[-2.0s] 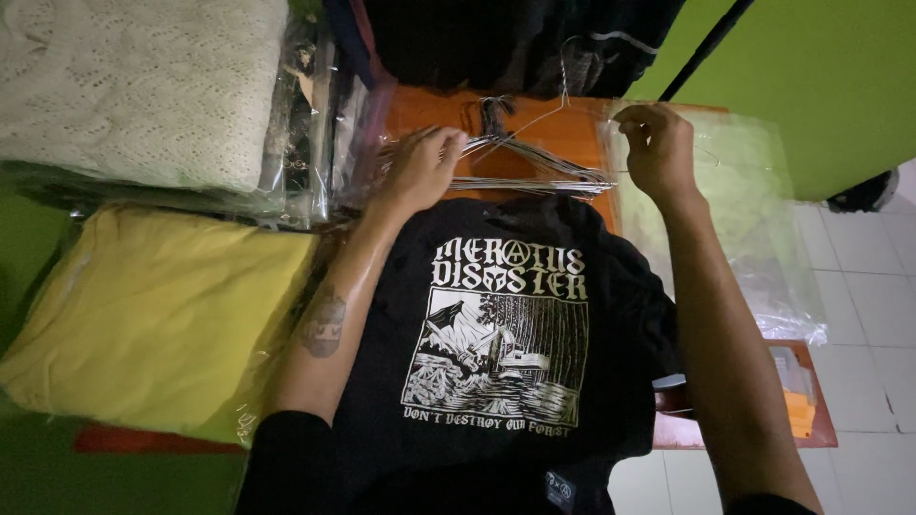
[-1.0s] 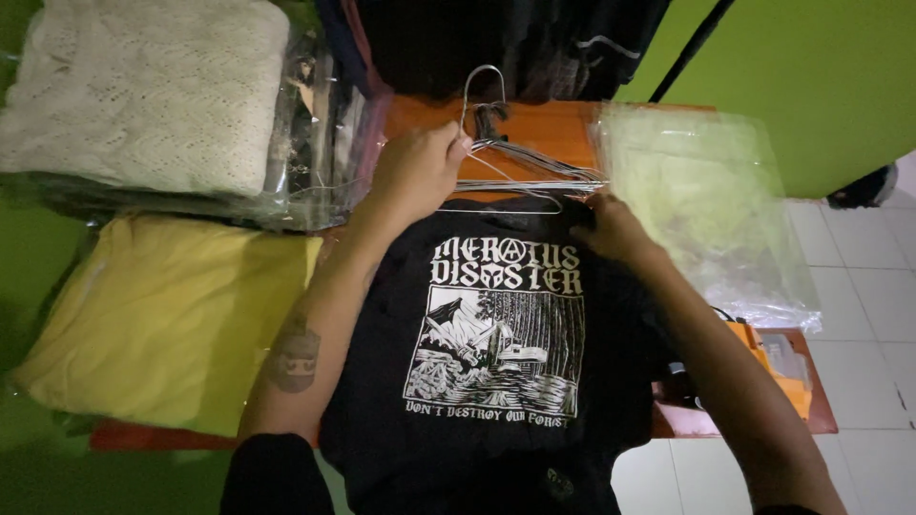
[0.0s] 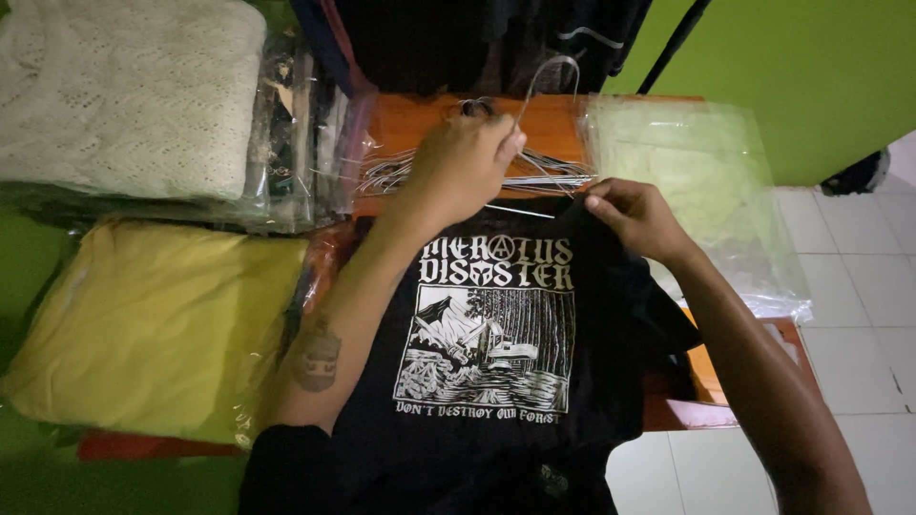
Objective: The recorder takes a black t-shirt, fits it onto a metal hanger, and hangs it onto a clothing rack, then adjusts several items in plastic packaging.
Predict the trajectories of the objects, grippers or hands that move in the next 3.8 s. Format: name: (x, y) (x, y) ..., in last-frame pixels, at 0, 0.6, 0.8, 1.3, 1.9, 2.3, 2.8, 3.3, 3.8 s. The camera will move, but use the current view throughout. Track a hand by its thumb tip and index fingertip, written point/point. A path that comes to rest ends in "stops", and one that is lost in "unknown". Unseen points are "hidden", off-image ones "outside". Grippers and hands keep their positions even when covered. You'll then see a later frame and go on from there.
metal wire hanger: (498, 179) (535, 180) (543, 180) (600, 170) (644, 179) (628, 181) (634, 176) (596, 170) (534, 155)
left hand: (521, 138)/(505, 156) (551, 164)/(538, 169) (560, 164)/(554, 160) (422, 113)/(432, 107) (485, 211)/(477, 205) (446, 191)/(445, 171) (452, 214)/(452, 181) (510, 201)/(507, 188) (464, 173)/(462, 157)
right hand: (590, 204)/(583, 206) (570, 199)/(561, 189) (573, 204)/(570, 196) (620, 168)/(609, 156) (639, 162)/(623, 156) (629, 182)/(613, 146) (633, 180)/(608, 161) (589, 166)/(570, 162) (611, 179)/(614, 178)

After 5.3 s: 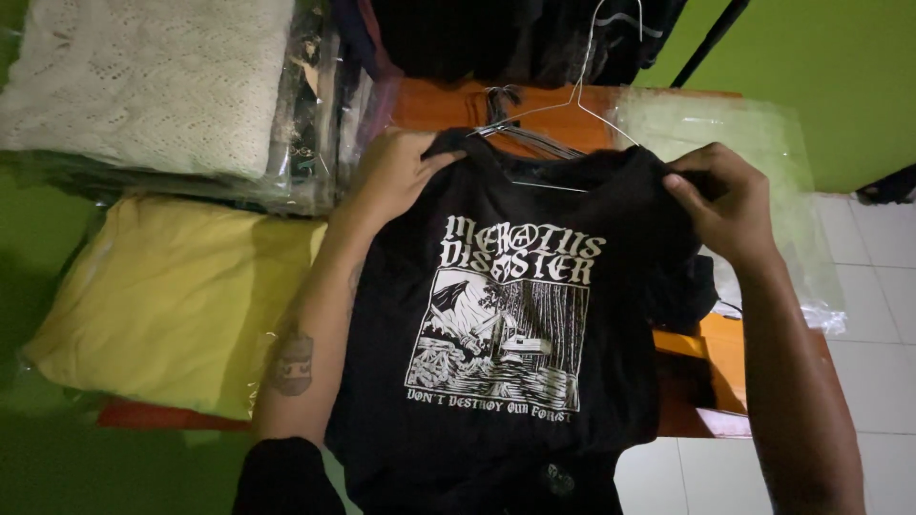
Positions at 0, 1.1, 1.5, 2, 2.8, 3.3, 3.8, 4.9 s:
black t-shirt with white print: (508, 326) (494, 325) (500, 326) (512, 320) (523, 240) (542, 152) outside outside
metal wire hanger: (570, 136) (568, 140) (565, 149) (568, 148) (555, 97) (596, 18) outside hidden
left hand: (457, 160)/(455, 157) (453, 152)/(456, 123) (483, 155)/(481, 131) (488, 157)/(490, 129) (492, 107)/(488, 80) (513, 16)/outside outside unknown
right hand: (669, 182)/(676, 175) (661, 182)/(662, 177) (653, 192)/(652, 189) (641, 174)/(640, 170) (622, 126)/(621, 123) (686, 53)/(676, 51) outside outside

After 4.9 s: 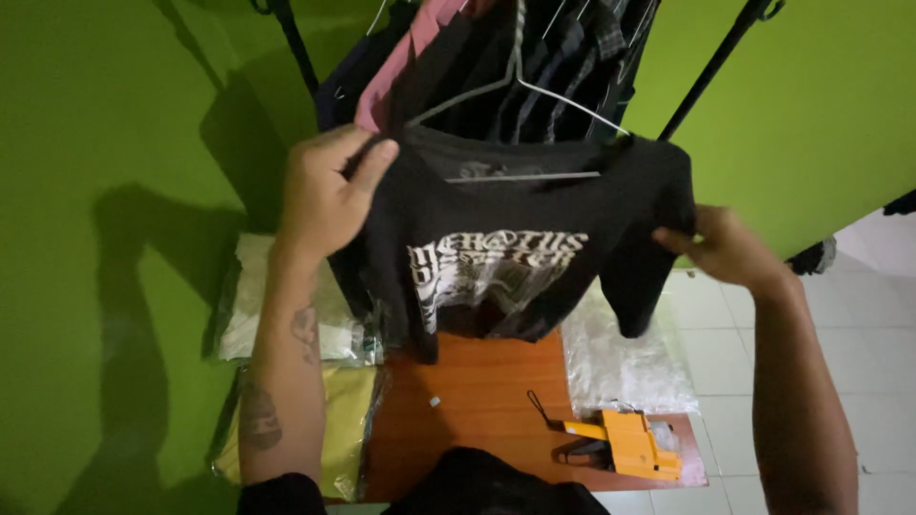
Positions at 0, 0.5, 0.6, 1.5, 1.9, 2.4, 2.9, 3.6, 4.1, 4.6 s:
black t-shirt with white print: (508, 250) (509, 251) (509, 254) (502, 221) (488, 230) (493, 224) (476, 241) (482, 246) (507, 240) (509, 263)
metal wire hanger: (518, 122) (531, 135) (543, 146) (516, 76) (495, 96) (491, 78) (477, 62) (527, 131) (567, 109) (577, 148)
left hand: (395, 151)/(390, 162) (414, 155)/(404, 166) (428, 155)/(422, 154) (370, 104)/(367, 128) (373, 129)/(380, 139) (353, 123)/(353, 150) (360, 89)/(358, 118) (418, 138)/(409, 156) (443, 167)/(424, 180) (473, 192)/(479, 206)
right hand: (662, 233)/(670, 218) (701, 198)/(698, 171) (675, 188)/(672, 166) (655, 222)/(650, 215) (608, 263)/(589, 268) (628, 263)/(565, 258) (596, 291)/(550, 314) (615, 153)/(613, 144) (671, 111)/(664, 114) (636, 154)/(636, 146)

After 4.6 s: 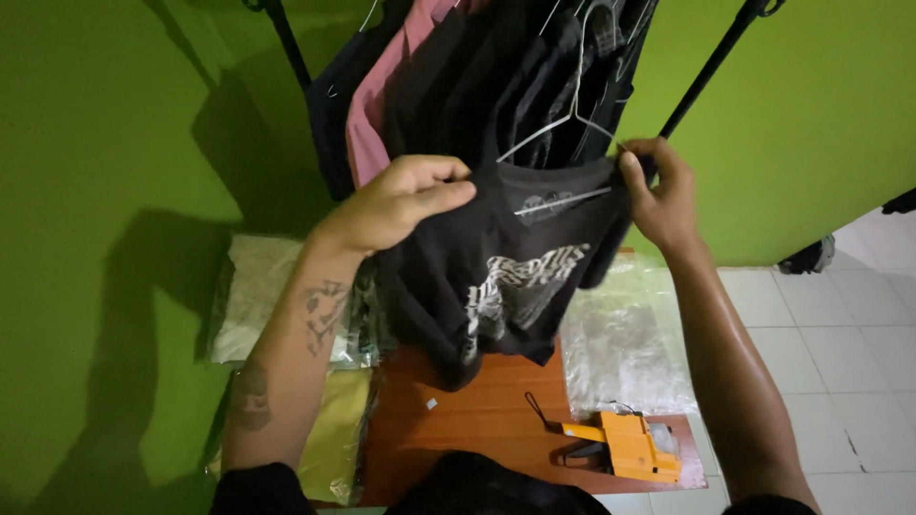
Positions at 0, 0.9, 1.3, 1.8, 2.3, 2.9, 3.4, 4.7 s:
black t-shirt with white print: (508, 265) (529, 227) (585, 178) (607, 192) (648, 194) (645, 220) (629, 236) (667, 113)
metal wire hanger: (570, 150) (600, 71) (650, 44) (668, 38) (724, 44) (722, 51) (707, 55) (671, 36)
left hand: (473, 192)/(479, 206) (528, 124)/(531, 144) (603, 53)/(608, 71) (643, 79)/(633, 94) (716, 86)/(710, 98) (716, 98)/(710, 107) (691, 129)/(676, 117) (603, 182)/(598, 160)
right hand: (625, 156)/(624, 150) (661, 161)/(653, 148) (637, 202)/(629, 198) (619, 196)/(602, 202) (634, 204)/(611, 193) (619, 231)/(605, 224) (610, 252)/(600, 252) (653, 131)/(654, 112)

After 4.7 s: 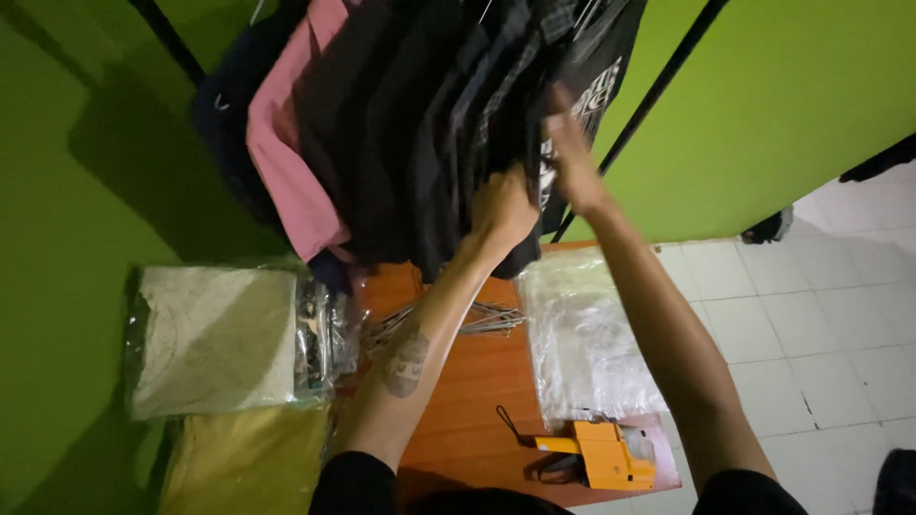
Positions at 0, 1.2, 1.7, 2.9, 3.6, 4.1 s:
black t-shirt with white print: (575, 107) (539, 121) (538, 151) stops
left hand: (526, 179)/(517, 152) (503, 167)/(503, 153) (489, 243)/(472, 233) (396, 312)/(380, 287) (428, 322)/(432, 292) (420, 327)/(433, 299)
right hand: (569, 118)/(572, 86) (509, 191)/(509, 150) (480, 269)/(493, 233) (519, 299)/(521, 264) (455, 327)/(453, 305) (441, 325)/(441, 290)

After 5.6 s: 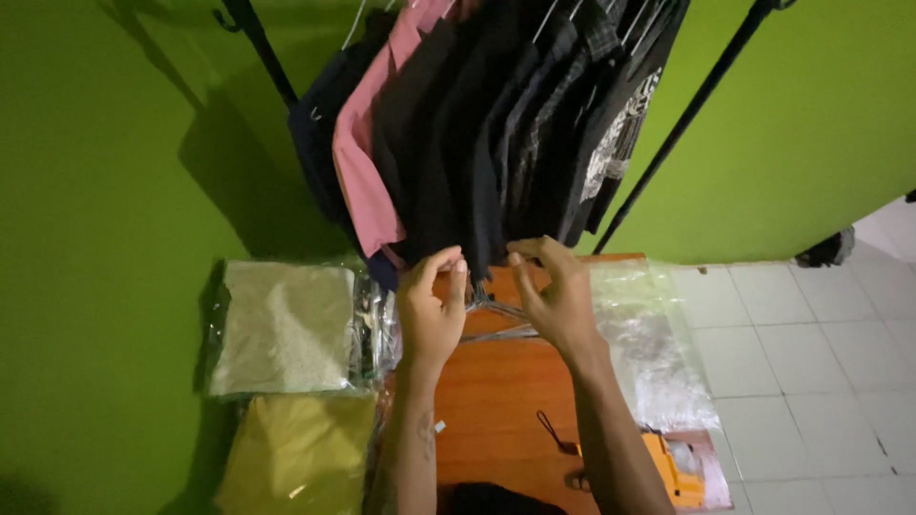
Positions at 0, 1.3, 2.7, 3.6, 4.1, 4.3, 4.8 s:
left hand: (463, 262)/(456, 251) (436, 301)/(435, 281) (425, 303)/(415, 283) (429, 300)/(420, 281) (416, 357)/(411, 349) (394, 387)/(382, 374) (372, 411)/(342, 389)
right hand: (515, 255)/(514, 246) (501, 284)/(500, 281) (476, 299)/(476, 292) (477, 309)/(475, 298) (470, 334)/(466, 315) stops

